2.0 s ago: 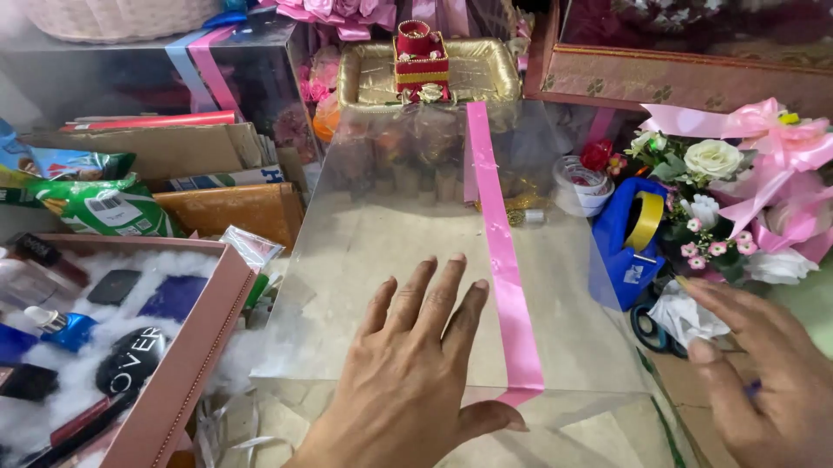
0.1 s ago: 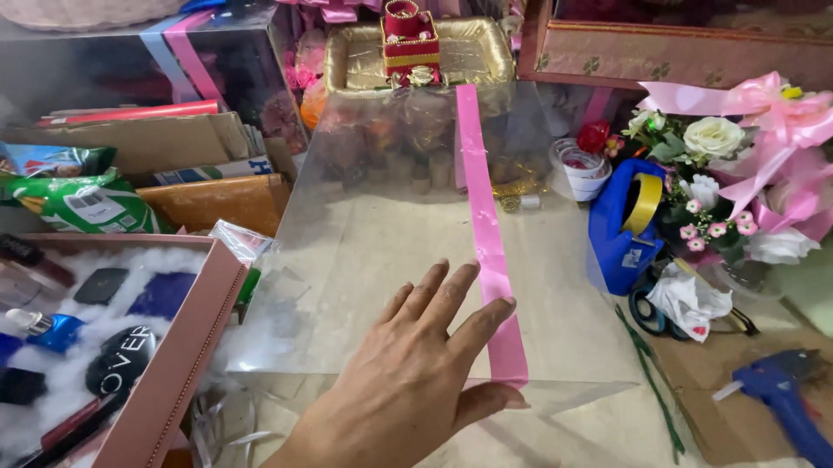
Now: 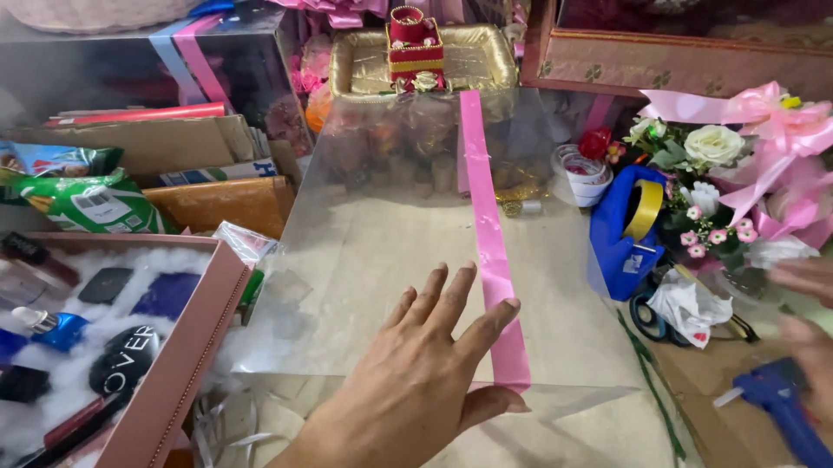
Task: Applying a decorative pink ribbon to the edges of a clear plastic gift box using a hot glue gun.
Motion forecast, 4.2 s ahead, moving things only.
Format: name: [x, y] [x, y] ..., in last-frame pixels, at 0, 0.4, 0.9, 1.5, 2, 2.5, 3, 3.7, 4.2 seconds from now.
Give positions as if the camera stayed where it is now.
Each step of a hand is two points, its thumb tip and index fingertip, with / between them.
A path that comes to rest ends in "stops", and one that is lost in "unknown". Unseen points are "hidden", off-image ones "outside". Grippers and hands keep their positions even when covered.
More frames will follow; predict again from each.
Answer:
pink satin ribbon strip: [491, 244] [491, 244] [486, 224] [457, 212] [423, 161] [513, 360] [539, 418] [510, 421] [514, 420]
left hand: [523, 404]/[510, 303] [515, 408]/[518, 344] [535, 371]/[525, 339] [510, 404]/[510, 325] [526, 375]/[465, 315] [518, 369]/[464, 299] [505, 380]/[471, 297] [499, 383]/[476, 300] [494, 371]/[486, 296]
right hand: [792, 311]/[773, 272] [512, 174]/[505, 116] [464, 108]/[452, 92] [469, 81]/[459, 94] [435, 43]/[427, 84] unknown

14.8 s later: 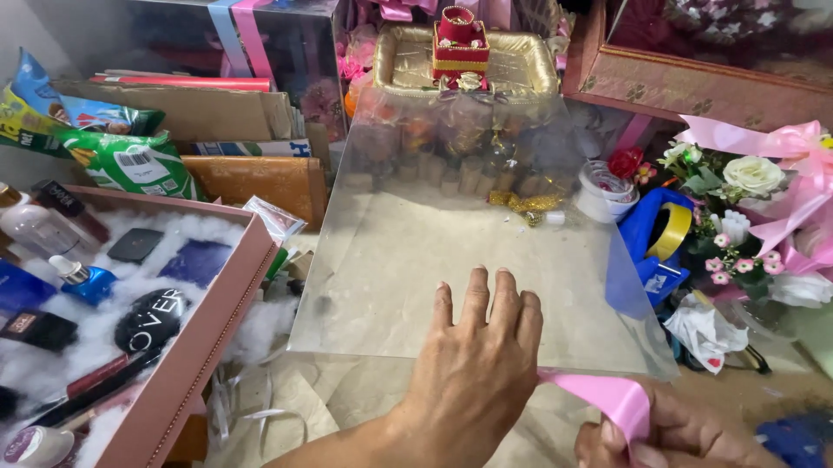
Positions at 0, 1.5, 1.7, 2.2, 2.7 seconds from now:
pink satin ribbon strip: [612, 396] [592, 300] [591, 298] [588, 296] [593, 292]
left hand: [536, 350]/[520, 295] [546, 365]/[521, 292] [556, 386]/[521, 291] [555, 362]/[521, 292] [552, 348]/[543, 355]
right hand: [635, 441]/[606, 430] [588, 288]/[545, 294] [586, 288]/[542, 288] [583, 287]/[540, 290] [587, 285]/[541, 278]

